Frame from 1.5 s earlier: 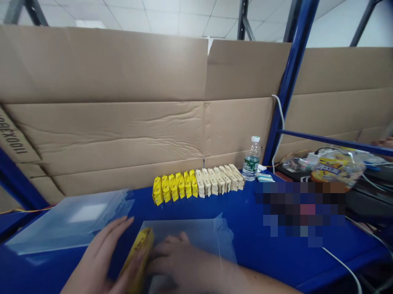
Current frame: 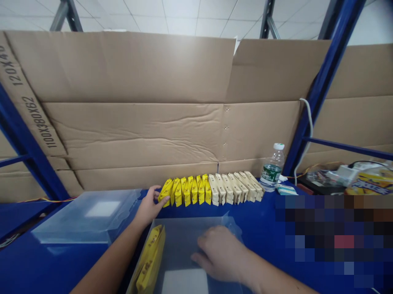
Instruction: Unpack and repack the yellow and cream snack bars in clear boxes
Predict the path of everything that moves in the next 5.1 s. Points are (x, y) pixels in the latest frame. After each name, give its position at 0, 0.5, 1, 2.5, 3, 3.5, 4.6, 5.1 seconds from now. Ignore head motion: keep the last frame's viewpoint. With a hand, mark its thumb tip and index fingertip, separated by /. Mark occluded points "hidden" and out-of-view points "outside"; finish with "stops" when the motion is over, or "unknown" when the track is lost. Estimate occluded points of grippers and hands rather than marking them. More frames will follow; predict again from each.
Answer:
clear plastic box: (183, 258) (183, 258) (183, 258) (195, 258) (187, 264) (183, 273) (181, 274) (186, 263)
yellow snack bar: (165, 192) (163, 190) (151, 171) (285, 264) (262, 241) (237, 264) (177, 255) (158, 271)
left hand: (167, 194)/(162, 188) (163, 194)/(159, 185) (152, 178)/(143, 167) (178, 231)/(177, 215) (176, 225)/(179, 212) (175, 224)/(179, 214) (173, 217)/(177, 213) (181, 233)/(182, 216)
right hand: (193, 260)/(203, 256) (203, 284)/(197, 264) (243, 245)/(249, 256) (287, 276)/(286, 254) (265, 252)/(264, 240) (243, 280)/(238, 254) (182, 291)/(191, 263) outside/(175, 267)

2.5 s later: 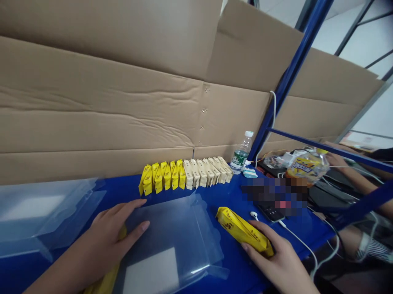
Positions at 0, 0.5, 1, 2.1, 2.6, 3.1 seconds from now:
clear plastic box: (165, 243) (156, 251) (150, 262) (148, 263) (154, 250) (142, 262)
yellow snack bar: (244, 231) (229, 216) (206, 240) (145, 244) (119, 266) (119, 272)
left hand: (145, 220)/(145, 203) (142, 215)/(147, 200) (140, 214)/(147, 202) (139, 207)/(145, 201) (149, 222)/(151, 203) (147, 227)/(149, 208)
right hand: (245, 239)/(245, 222) (231, 225)/(230, 214) (211, 252)/(208, 230) (149, 278)/(160, 248) outside/(141, 257) (165, 270)/(161, 245)

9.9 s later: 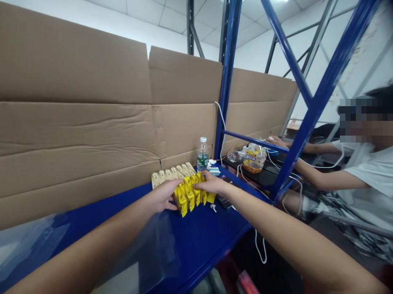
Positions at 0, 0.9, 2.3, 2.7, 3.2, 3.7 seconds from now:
clear plastic box: (140, 257) (140, 257) (105, 264) (101, 261) (99, 254) (94, 254)
yellow snack bar: (181, 198) (172, 201) (168, 204) (185, 230) (182, 241) (173, 242)
bunch of yellow snack bars: (198, 190) (184, 192) (178, 193) stops
left hand: (184, 178)/(187, 185) (182, 233)/(173, 240) (136, 271)/(150, 251) (137, 271)/(149, 251) (127, 255)/(142, 254) (123, 253)/(137, 255)

